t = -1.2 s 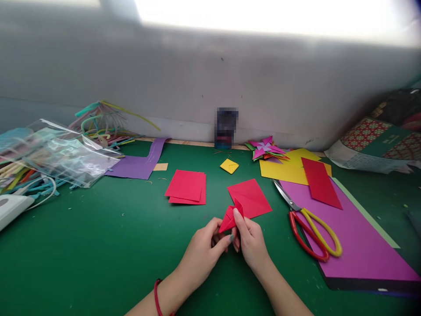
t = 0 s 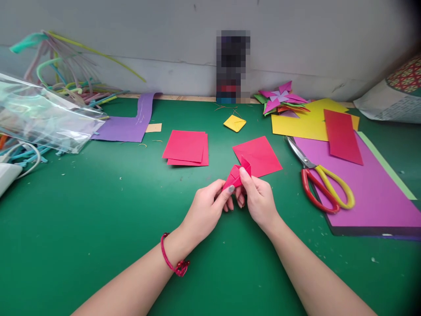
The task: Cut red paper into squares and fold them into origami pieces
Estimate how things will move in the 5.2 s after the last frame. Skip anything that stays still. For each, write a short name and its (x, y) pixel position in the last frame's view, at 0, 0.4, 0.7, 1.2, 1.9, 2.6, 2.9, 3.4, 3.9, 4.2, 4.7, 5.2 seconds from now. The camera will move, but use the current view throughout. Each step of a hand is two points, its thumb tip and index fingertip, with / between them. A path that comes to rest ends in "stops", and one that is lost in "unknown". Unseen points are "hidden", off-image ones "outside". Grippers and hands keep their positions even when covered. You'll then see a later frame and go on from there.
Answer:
left hand: (234, 187)/(236, 200) (229, 187)/(235, 201) (235, 193)/(238, 204) (233, 190)/(240, 202) (236, 192)/(241, 202) (236, 193)/(237, 204) (231, 192)/(236, 205) (228, 191)/(235, 207) (232, 197)/(238, 205) (229, 197)/(237, 209) (229, 194)/(235, 212) (229, 195)/(235, 213)

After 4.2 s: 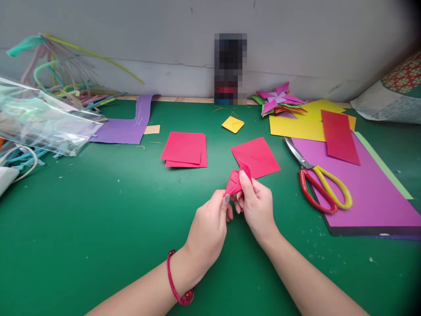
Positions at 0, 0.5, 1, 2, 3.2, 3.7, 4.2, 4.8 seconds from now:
folded red origami piece: (237, 181) (237, 181) (236, 181) (236, 181) (232, 184) (231, 187) (235, 214) (234, 221)
left hand: (227, 199)/(235, 211) (226, 196)/(233, 214) (226, 197)/(233, 214) (228, 193)/(232, 210) (233, 194)/(232, 208) (236, 197)/(235, 205) (235, 211)/(233, 214) (233, 205)/(231, 222)
right hand: (243, 175)/(241, 199) (243, 177)/(240, 201) (242, 177)/(241, 200) (239, 178)/(239, 200) (235, 177)/(239, 202) (234, 185)/(240, 207) (240, 200)/(244, 219) (238, 216)/(237, 224)

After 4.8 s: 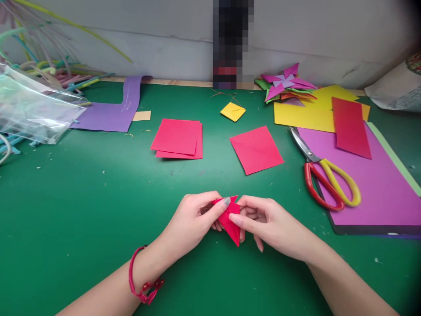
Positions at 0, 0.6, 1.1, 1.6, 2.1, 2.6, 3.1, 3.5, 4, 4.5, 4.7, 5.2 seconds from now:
folded red origami piece: (230, 219) (232, 209) (232, 214) (227, 206) (225, 211) (226, 217) (224, 219) (227, 213) (227, 209) (230, 216) (228, 213) (226, 216)
left hand: (230, 202)/(227, 220) (230, 202)/(227, 211) (229, 202)/(222, 221) (226, 196)/(226, 202) (227, 203)/(223, 210) (230, 208)/(225, 214) (229, 207)/(218, 218) (233, 205)/(226, 210) (229, 202)/(228, 209) (230, 209)/(227, 215) (232, 206)/(230, 213) (227, 199)/(225, 208)
right hand: (235, 214)/(233, 222) (236, 203)/(232, 209) (236, 208)/(233, 217) (232, 209)/(231, 211) (234, 206)/(235, 207) (233, 202)/(230, 206) (233, 207)/(231, 210) (238, 202)/(239, 207) (235, 202)/(234, 203) (233, 205)/(232, 213) (235, 202)/(233, 208) (235, 203)/(238, 217)

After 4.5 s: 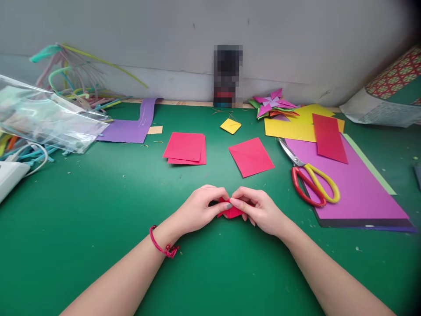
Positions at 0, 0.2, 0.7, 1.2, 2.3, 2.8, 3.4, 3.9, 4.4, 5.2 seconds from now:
folded red origami piece: (230, 210) (229, 207) (227, 209) (228, 210) (231, 210) (230, 200) (232, 188) (226, 199) stops
left hand: (230, 203)/(228, 210) (231, 200)/(231, 207) (228, 195)/(226, 204) (229, 198)/(228, 209) (234, 206)/(226, 221) (233, 202)/(227, 210) (213, 179)/(221, 167) (227, 191)/(223, 200) (225, 192)/(222, 206) (232, 199)/(230, 202)
right hand: (233, 200)/(232, 208) (234, 197)/(233, 204) (234, 198)/(237, 210) (233, 197)/(236, 210) (235, 202)/(234, 209) (238, 192)/(234, 200) (247, 182)/(248, 175) (237, 190)/(238, 196) (239, 187)/(239, 199) (234, 195)/(232, 196)

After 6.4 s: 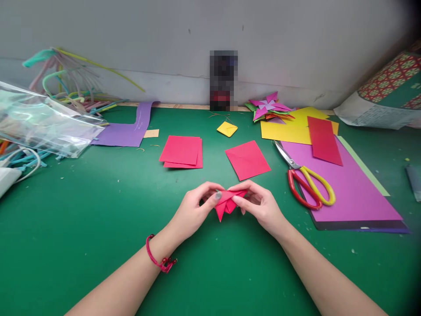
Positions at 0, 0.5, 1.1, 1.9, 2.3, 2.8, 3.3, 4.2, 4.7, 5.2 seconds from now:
folded red origami piece: (228, 203) (226, 200) (227, 201) (235, 216) (232, 221) (230, 226) (226, 223) (226, 191) stops
left hand: (222, 193)/(225, 192) (224, 198)/(221, 206) (225, 199)/(222, 207) (226, 207)/(223, 219) (225, 198)/(227, 199) (226, 205)/(234, 203) (224, 201)/(227, 195) (222, 177)/(224, 174) (222, 176)/(226, 176) (222, 176)/(224, 179)
right hand: (235, 197)/(232, 191) (237, 192)/(236, 189) (236, 189)/(234, 190) (234, 195)/(230, 196) (232, 200)/(229, 204) (231, 208)/(227, 210) (228, 203)/(226, 208) (224, 189)/(221, 184) (225, 188)/(220, 185) (223, 191)/(219, 187)

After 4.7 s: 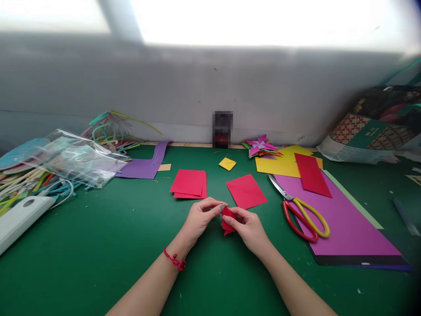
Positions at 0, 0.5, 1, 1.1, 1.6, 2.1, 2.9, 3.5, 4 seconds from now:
left hand: (224, 206)/(228, 206) (224, 206)/(226, 209) (221, 203)/(221, 210) (219, 200)/(224, 207) (223, 203)/(223, 212) (222, 205)/(225, 211) (220, 203)/(226, 202) (225, 206)/(227, 209) (221, 203)/(220, 212)

